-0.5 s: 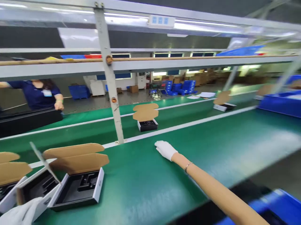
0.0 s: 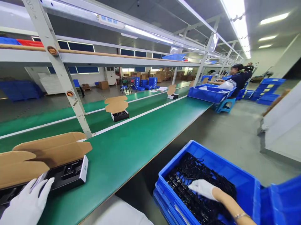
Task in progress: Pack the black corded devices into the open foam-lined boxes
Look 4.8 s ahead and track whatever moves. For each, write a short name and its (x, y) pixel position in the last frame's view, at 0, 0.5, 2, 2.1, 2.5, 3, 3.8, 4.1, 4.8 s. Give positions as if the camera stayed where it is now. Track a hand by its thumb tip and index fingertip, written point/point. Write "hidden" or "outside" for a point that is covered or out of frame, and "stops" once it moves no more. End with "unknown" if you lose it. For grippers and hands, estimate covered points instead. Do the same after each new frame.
black corded device: hidden hidden (56, 198) (56, 194) (79, 190) (78, 188) (75, 186) (77, 158) (97, 152)
open foam-lined box: (65, 167) (65, 167) (65, 167) (65, 167) (65, 167) (65, 167) (65, 167) (65, 167) (99, 151)
right hand: (188, 182)/(196, 191) (182, 201)/(189, 202) (69, 97)/(70, 96) (66, 100)/(69, 98) (76, 195)/(73, 198) (76, 198)/(60, 195) (79, 183)/(66, 178) (80, 157)/(78, 154) (107, 146)/(107, 150)

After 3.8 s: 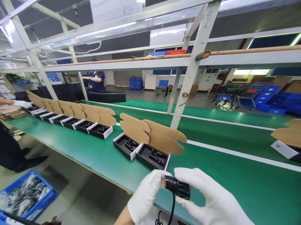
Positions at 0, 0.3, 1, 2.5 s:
black corded device: (177, 187) (163, 151) (183, 163) (182, 167)
open foam-lined box: (156, 150) (156, 150) (184, 162) (183, 161)
right hand: (181, 189)/(174, 173) (166, 153)/(164, 148) (191, 164)/(189, 168) (185, 176)/(185, 176)

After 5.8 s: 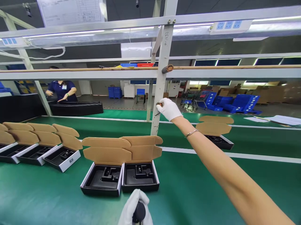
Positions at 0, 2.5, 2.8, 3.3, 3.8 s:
black corded device: (139, 212) (140, 170) (136, 175) (147, 168) (142, 171)
left hand: (137, 191)/(141, 200) outside/(113, 210) (124, 177)/(126, 166) (153, 180)/(152, 176) (140, 177)/(140, 173)
right hand: (159, 105)/(159, 103) (142, 169)/(143, 170) (129, 186)/(127, 185) (146, 166)/(144, 157) (144, 179)/(147, 179)

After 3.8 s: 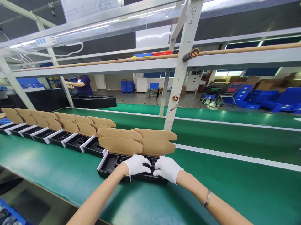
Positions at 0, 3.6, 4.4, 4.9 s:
black corded device: hidden (168, 208) (155, 187) (173, 212)
open foam-lined box: (154, 159) (257, 140) stops
left hand: (151, 169)/(151, 166) (161, 184)/(169, 195) (147, 164)/(162, 175) (160, 189)/(167, 186)
right hand: (155, 171)/(157, 172) (187, 124)/(190, 126) (164, 181)/(160, 178) (173, 217)/(163, 208)

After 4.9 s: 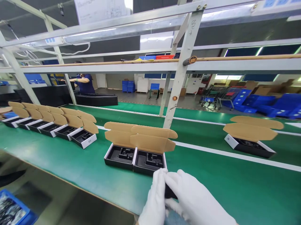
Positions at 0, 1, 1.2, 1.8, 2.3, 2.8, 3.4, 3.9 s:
black corded device: (169, 191) (170, 178) (163, 152) (151, 158) (148, 163) (154, 156) (159, 163) (160, 162)
open foam-lined box: (150, 154) (150, 154) (150, 154) (150, 154) (150, 154) (150, 154) (157, 157) (157, 156)
left hand: (159, 172)/(165, 172) (147, 184)/(167, 219) unknown
right hand: (169, 195)/(162, 187) (172, 178)/(166, 168) (166, 154)/(163, 148) (148, 168)/(150, 168) (150, 163)/(149, 163) (158, 154)/(155, 149) (163, 171)/(168, 173) (157, 181)/(156, 175)

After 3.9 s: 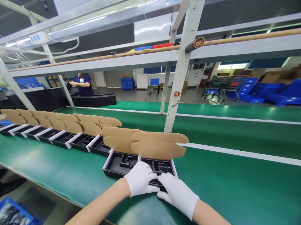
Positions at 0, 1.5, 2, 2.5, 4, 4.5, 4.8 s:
black corded device: hidden hidden hidden hidden outside outside (188, 223)
open foam-lined box: (159, 164) (300, 141) stops
open foam-lined box: (120, 157) hidden hidden (150, 161) stops
open foam-lined box: (101, 141) hidden (121, 151) stops
right hand: (160, 191)/(159, 184) outside unknown

